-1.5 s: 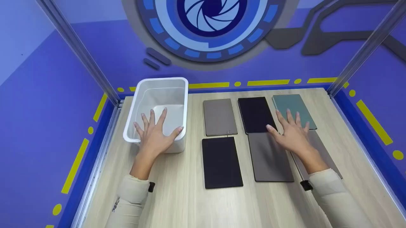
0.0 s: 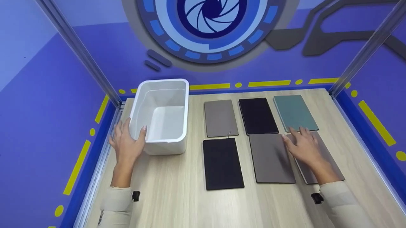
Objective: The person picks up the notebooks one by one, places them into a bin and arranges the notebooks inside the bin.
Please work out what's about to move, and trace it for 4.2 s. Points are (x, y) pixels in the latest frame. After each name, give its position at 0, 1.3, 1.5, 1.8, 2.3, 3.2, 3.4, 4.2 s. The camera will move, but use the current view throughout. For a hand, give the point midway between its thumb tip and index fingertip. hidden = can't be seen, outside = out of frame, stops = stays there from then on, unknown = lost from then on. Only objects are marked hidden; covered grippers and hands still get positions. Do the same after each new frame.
white plastic bin: (159, 116) (160, 116) (159, 115) (160, 116) (159, 116) (163, 122) (164, 124) (166, 129)
left hand: (140, 125) (136, 131) (136, 132) (135, 132) (135, 133) (139, 141) (140, 144) (142, 150)
right hand: (287, 134) (305, 147) (307, 147) (308, 148) (311, 154) (319, 158) (320, 159) (323, 162)

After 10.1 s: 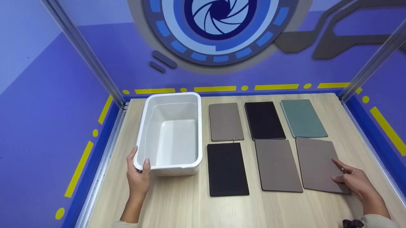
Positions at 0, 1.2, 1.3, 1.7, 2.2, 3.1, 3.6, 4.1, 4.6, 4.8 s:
taupe notebook: (320, 165) (324, 165) (325, 164) (326, 161) (326, 158) (323, 152) (323, 149) (318, 148) (317, 146) (316, 144)
right hand: (335, 169) (338, 166) (340, 165) (340, 163) (340, 161) (340, 156) (340, 153) (336, 150) stops

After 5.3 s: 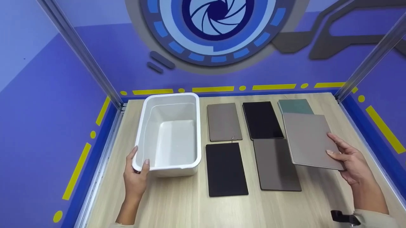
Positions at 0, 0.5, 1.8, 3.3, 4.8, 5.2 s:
taupe notebook: (311, 141) (311, 139) (299, 132) (256, 124) (212, 121) (206, 120)
right hand: (329, 144) (328, 142) (316, 135) (273, 125) (229, 120) (223, 119)

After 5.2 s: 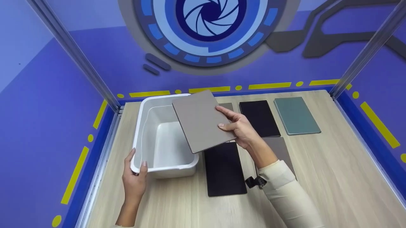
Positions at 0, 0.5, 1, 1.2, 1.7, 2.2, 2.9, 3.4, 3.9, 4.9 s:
taupe notebook: (202, 120) (196, 120) (190, 120) (188, 121) (182, 123) (175, 127) (172, 129) (166, 129) (175, 144) (175, 144)
right hand: (220, 118) (213, 118) (206, 118) (203, 119) (198, 121) (190, 124) (184, 123) (179, 124) (177, 130) (215, 117)

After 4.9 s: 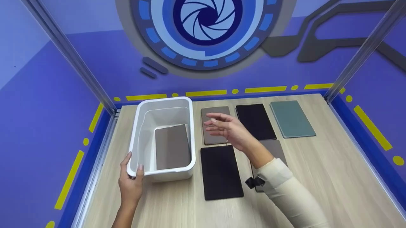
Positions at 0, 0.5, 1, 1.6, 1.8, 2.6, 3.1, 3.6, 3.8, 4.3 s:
gray-brown notebook: (272, 155) (272, 155) (272, 155) (272, 155) (272, 155) (272, 155) (270, 164) (268, 164) (267, 165) (268, 162)
right hand: (211, 120) (241, 128) (257, 143) (276, 153) (280, 156) (282, 168) stops

